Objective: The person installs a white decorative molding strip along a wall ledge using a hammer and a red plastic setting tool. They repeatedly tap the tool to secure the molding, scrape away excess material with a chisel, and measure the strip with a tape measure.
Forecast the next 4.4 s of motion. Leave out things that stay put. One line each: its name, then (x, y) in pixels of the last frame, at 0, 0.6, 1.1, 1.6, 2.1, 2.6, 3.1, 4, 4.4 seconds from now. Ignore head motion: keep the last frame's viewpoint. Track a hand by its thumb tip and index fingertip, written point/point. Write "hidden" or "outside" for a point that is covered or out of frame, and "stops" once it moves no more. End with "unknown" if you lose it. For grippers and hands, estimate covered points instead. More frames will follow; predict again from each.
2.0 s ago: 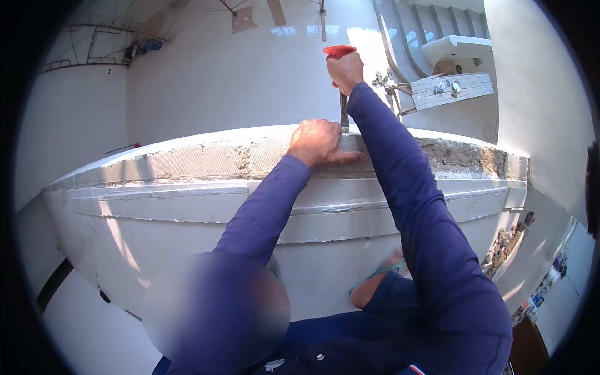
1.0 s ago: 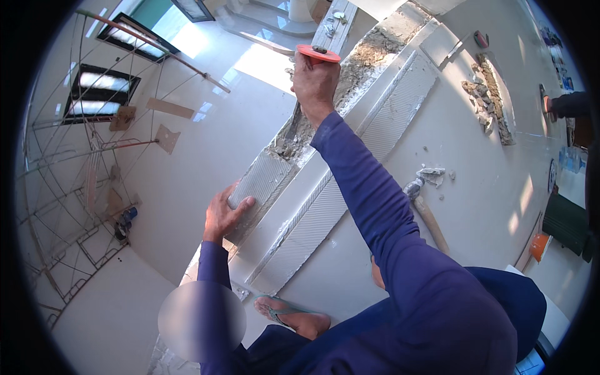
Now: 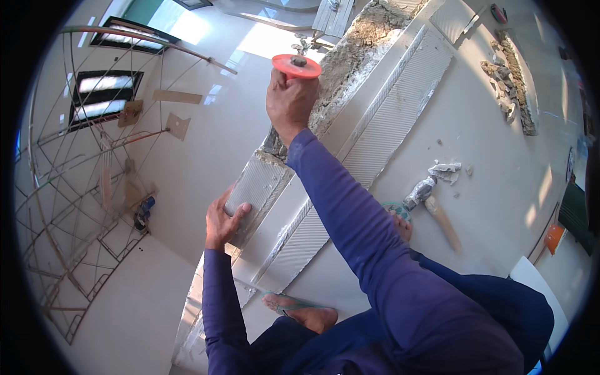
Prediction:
chisel with red handle and guard: (289, 108) (287, 102) (283, 91) (282, 97) (271, 103) (272, 104) (270, 102) (269, 105) (268, 107)
hammer with wooden handle: (437, 213) (437, 213) (437, 213) (431, 204) (481, 97) (410, 32) (390, 20) (371, 11) (382, 5)
left hand: (250, 206)/(238, 187) (285, 123)/(279, 114) (284, 104)/(285, 105) (290, 106)/(287, 110) (275, 113)/(277, 116) (280, 115)/(281, 115) (279, 111)/(280, 117) (277, 113)/(277, 118) (276, 114)/(276, 119)
right hand: (284, 62)/(288, 80) (277, 65)/(284, 73) (323, 161)/(344, 134) (426, 210)/(439, 200) (457, 64)/(457, 67) outside outside outside outside

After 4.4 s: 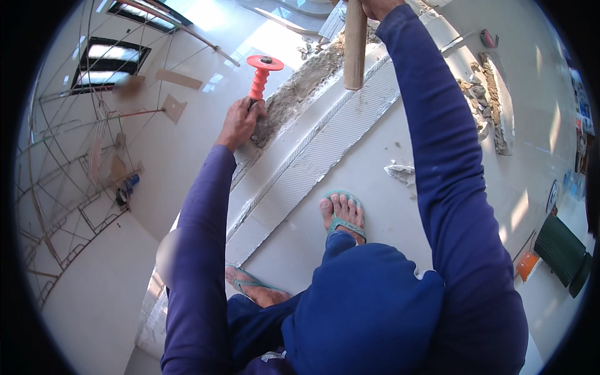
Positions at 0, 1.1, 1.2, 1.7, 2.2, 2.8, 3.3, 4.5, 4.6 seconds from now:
chisel with red handle and guard: (255, 96) (256, 97) (254, 97) (256, 97) (263, 93) (260, 97) (255, 96) (270, 92) (269, 95)
hammer with wooden handle: (355, 21) (313, 59) (322, 39) (326, 28) (356, 27) (367, 32) (411, 146) (388, 201) (388, 201)
left hand: (261, 103)/(260, 107) (259, 101)/(259, 107) (259, 100)/(259, 106) (262, 103)/(259, 109) (272, 98)/(269, 102) (266, 102)/(262, 109) (262, 102)/(259, 104) (276, 99)/(273, 102) (274, 99)/(270, 102)
right hand: outside (303, 59)/(303, 59) (308, 45)/(311, 46) (312, 37)/(318, 39) (324, 22)/(329, 25) outside/(341, 3) (399, 147)/(400, 137) (267, 84)/(264, 77) (272, 86)/(276, 80)

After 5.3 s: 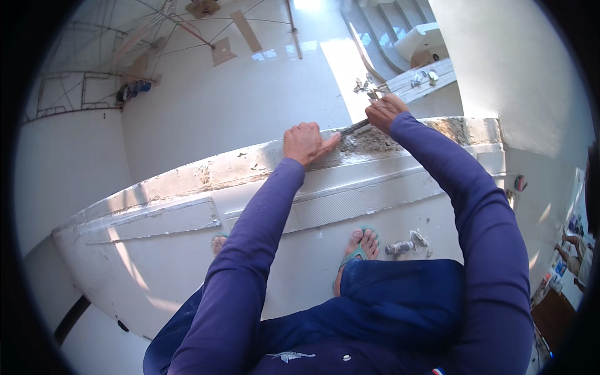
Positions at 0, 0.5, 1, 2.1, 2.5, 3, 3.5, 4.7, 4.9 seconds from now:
left hand: (338, 136)/(310, 140) (337, 134)/(316, 139) (337, 133)/(315, 139) (336, 136)/(317, 139) (342, 133)/(321, 137) (342, 135)/(321, 142) (342, 135)/(322, 142) (342, 132)/(324, 137) (342, 131)/(324, 137)
right hand: (372, 114)/(380, 119) (376, 115)/(381, 116) (376, 114)/(384, 119) (376, 119)/(383, 120) (376, 112)/(383, 115) (378, 118)/(383, 119) (373, 113)/(378, 115) (360, 115)/(365, 116) (357, 118)/(362, 117)

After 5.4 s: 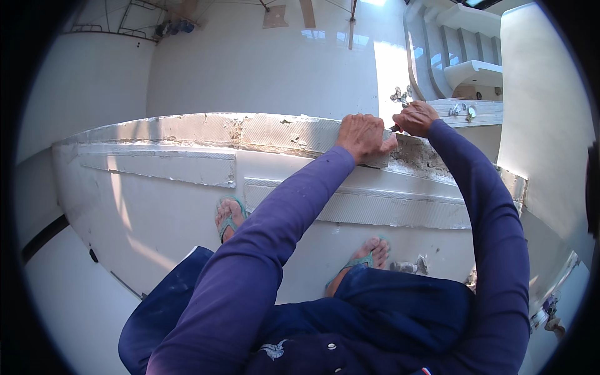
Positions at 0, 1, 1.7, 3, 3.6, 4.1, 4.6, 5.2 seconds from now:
chisel with red handle and guard: (397, 128) (402, 140) (425, 145) (410, 299) (411, 304) stops
short ribbed molding piece with mortar: (340, 139) (343, 132) (347, 142) (415, 271) (427, 285) (431, 283) (468, 290) (466, 283)
left hand: (392, 137)/(369, 135) (398, 120)/(375, 113) (403, 142)/(382, 132) (411, 296)/(409, 275) (397, 317)/(401, 305) (394, 314)/(397, 308) (418, 295)/(418, 288) (266, 136)/(250, 127)
right hand: (400, 125)/(405, 125) (406, 144)/(410, 146) (435, 150)/(435, 153) (402, 300)/(402, 302) (436, 281)/(418, 272) (424, 280)/(421, 268) (471, 282)/(472, 275) (464, 278)/(471, 269)

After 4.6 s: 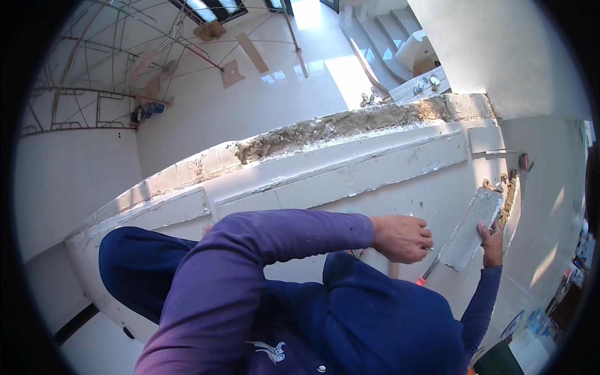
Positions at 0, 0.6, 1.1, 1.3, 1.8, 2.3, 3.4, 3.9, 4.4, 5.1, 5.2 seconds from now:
short ribbed molding piece with mortar: (471, 228) (471, 227) (484, 226) stops
left hand: (414, 257)/(410, 249) (212, 158)/(199, 155) (221, 155)/(210, 154) (230, 147)/(221, 147) (265, 150)/(262, 136) (261, 154)/(263, 147) (270, 144)/(287, 135) (271, 146)/(279, 143) (270, 148)/(275, 149) (307, 136)/(314, 130) (271, 134)/(278, 129)
right hand: (481, 224)/(482, 219) (477, 227)/(482, 215) (492, 234)/(499, 228) (479, 233)/(489, 226) (327, 236)/(332, 226) (326, 230)/(331, 223) stops

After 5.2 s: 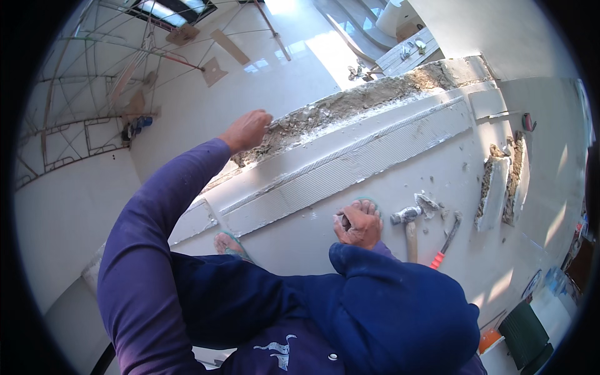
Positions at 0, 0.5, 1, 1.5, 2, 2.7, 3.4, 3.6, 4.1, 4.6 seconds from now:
pink and teal tape measure: (528, 122) (528, 122) (528, 122) (528, 122) (528, 122) (526, 125) (522, 110) (327, 104) (117, 210) (210, 204)
small mortar chunk: (345, 221) (343, 223) (467, 217) (507, 193) hidden hidden hidden hidden hidden hidden
left hand: (263, 130)/(269, 123) (251, 160)/(268, 148) (263, 146)/(259, 149) (293, 137)/(294, 134) (300, 160)/(295, 144) (306, 159)/(302, 142) (282, 131)/(275, 137) (316, 104)/(326, 92) (155, 180)/(188, 144) (249, 146)/(253, 139)
right hand: (337, 219)/(343, 216) (335, 220)/(341, 216) (465, 212)/(466, 213) (503, 190)/(505, 192) (522, 128)/(533, 128) (521, 123)/(533, 124) (536, 115)/(522, 100) (417, 136)/(408, 66) (191, 206)/(159, 131) (285, 183)/(326, 159)

